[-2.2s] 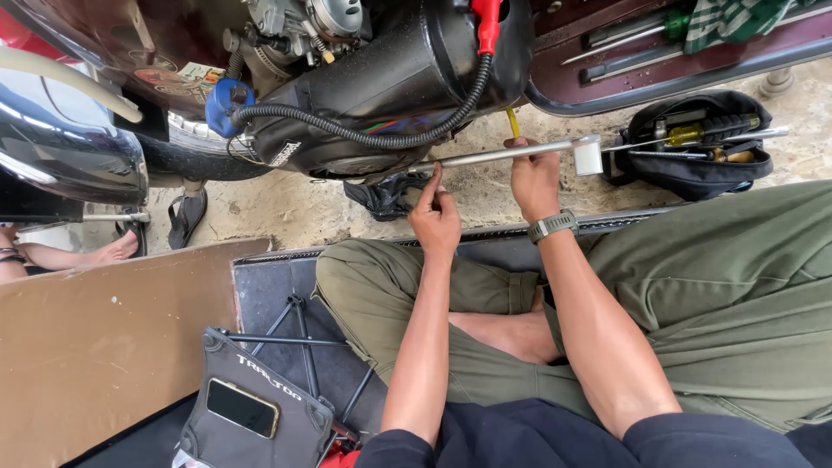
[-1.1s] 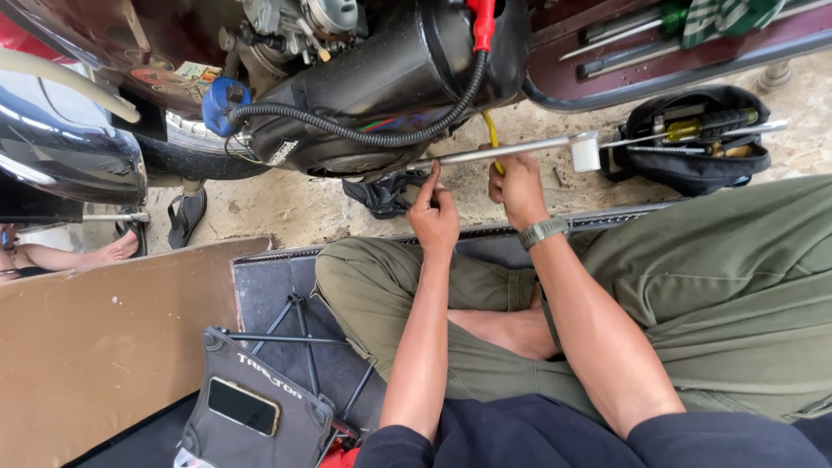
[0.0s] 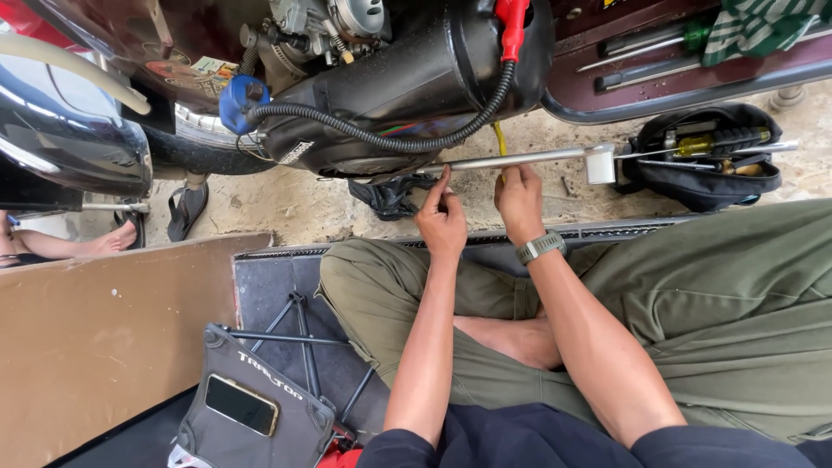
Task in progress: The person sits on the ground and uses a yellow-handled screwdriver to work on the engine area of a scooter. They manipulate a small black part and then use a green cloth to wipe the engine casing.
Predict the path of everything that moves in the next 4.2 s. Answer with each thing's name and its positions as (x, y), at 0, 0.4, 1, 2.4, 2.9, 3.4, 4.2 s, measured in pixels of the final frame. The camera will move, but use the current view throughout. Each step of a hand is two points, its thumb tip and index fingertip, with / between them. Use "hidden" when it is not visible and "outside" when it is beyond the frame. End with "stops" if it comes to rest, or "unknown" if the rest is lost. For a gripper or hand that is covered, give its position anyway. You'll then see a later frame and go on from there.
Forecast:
yellow-handled tool: (501, 142) (523, 141) (531, 136) (492, 140) (497, 135) (477, 173) (455, 158)
left hand: (445, 194)/(447, 170) (445, 194)/(447, 172) (437, 202)/(442, 191) (429, 195)/(433, 171) (435, 194)/(441, 176) (379, 191)/(389, 185) (368, 200)/(376, 195)
right hand: (510, 168)/(491, 172) (528, 155)/(504, 151) (532, 154)/(508, 156) (488, 159)/(471, 159) (499, 148)/(481, 162) (483, 181)/(489, 189) (488, 159)/(473, 163)

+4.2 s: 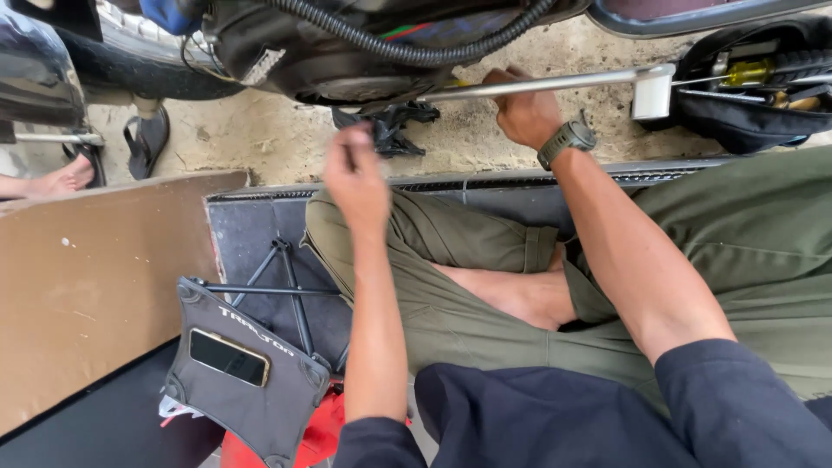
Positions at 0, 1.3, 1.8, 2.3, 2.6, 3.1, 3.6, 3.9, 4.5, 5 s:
left hand: (359, 137)/(369, 131) (538, 142)/(532, 74) (543, 138)/(528, 76) (540, 141)/(529, 78) (544, 140)/(529, 74) (543, 141)/(531, 75) (543, 142)/(532, 76) (545, 141)/(537, 78) (528, 147)/(520, 78) (406, 156)/(412, 133)
right hand: (502, 86)/(485, 91) (546, 69)/(540, 83) (559, 79)/(558, 76) (535, 70)/(530, 72) (545, 61)/(541, 78) (541, 63)/(544, 72) (530, 75)/(518, 86) (530, 74)/(505, 87) (486, 96)/(495, 109) (490, 98)/(484, 103)

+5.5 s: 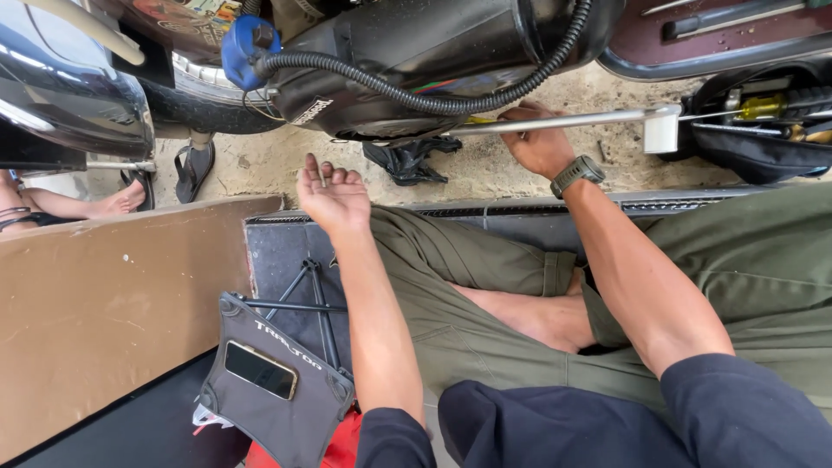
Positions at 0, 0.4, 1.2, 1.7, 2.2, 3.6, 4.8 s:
yellow-handled tool: (478, 117) (493, 115) (489, 138) (495, 142) (489, 136) (494, 145) (475, 182)
right hand: (500, 121)/(499, 128) (506, 113)/(503, 124) (499, 145)/(492, 153) (504, 144)/(486, 147) (508, 144)/(495, 155) (500, 156)/(492, 153) (477, 174)/(472, 171)

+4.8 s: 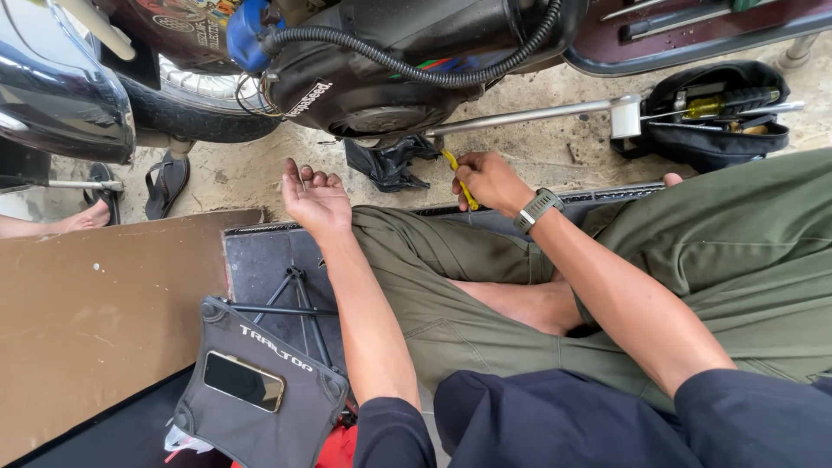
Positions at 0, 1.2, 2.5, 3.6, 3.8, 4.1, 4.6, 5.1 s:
yellow-handled tool: (459, 177) (467, 139) stops
right hand: (460, 168)/(455, 167) (477, 143)/(463, 150) (474, 152)/(466, 154) (476, 155)/(460, 148) (477, 154)/(463, 150) (475, 152)/(460, 149) (475, 145)/(460, 138) (476, 147)/(462, 145)

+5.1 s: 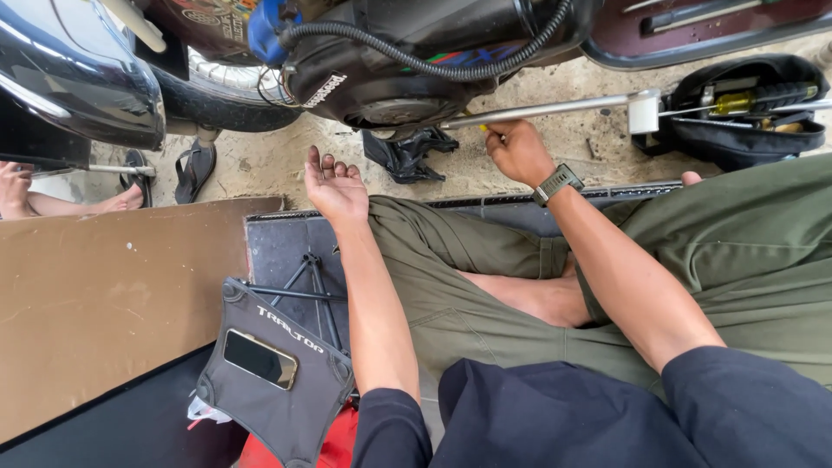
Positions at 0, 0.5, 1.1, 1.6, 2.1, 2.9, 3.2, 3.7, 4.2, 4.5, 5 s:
yellow-handled tool: (484, 129) (492, 138) (486, 129) (484, 133) (487, 130) (468, 151) (472, 161) (473, 147) (469, 146) (468, 144) (481, 145)
left hand: (308, 163)/(314, 150) (304, 165)/(310, 152) (305, 164)/(311, 151) (303, 164)/(310, 151) (297, 169)/(310, 155) (299, 178)/(303, 159) stops
right hand: (492, 139)/(478, 136) (500, 151)/(497, 141) (492, 142)/(485, 145) (491, 138)/(481, 146) (493, 140)/(484, 151) (465, 151)/(457, 148) (475, 166)/(467, 165) (480, 161)/(486, 154) (479, 157)/(487, 158) (477, 154)/(485, 156) (485, 155)/(494, 156)

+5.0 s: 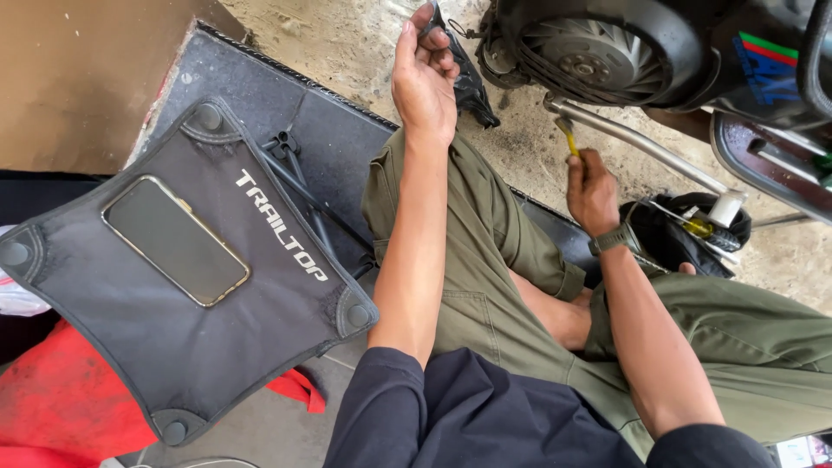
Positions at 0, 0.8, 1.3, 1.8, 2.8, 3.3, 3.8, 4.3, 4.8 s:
yellow-handled tool: (572, 143) (571, 140) (582, 142) (569, 137) (567, 138) (587, 144) (585, 138) (594, 125) (574, 117)
right hand: (575, 155)/(572, 160) (573, 154)/(570, 160) (582, 158)/(579, 163) (572, 154)/(570, 160) (570, 150)/(566, 157) (588, 159)/(584, 164) (580, 160)/(571, 172) (598, 158)/(597, 142) (584, 148)/(576, 140)

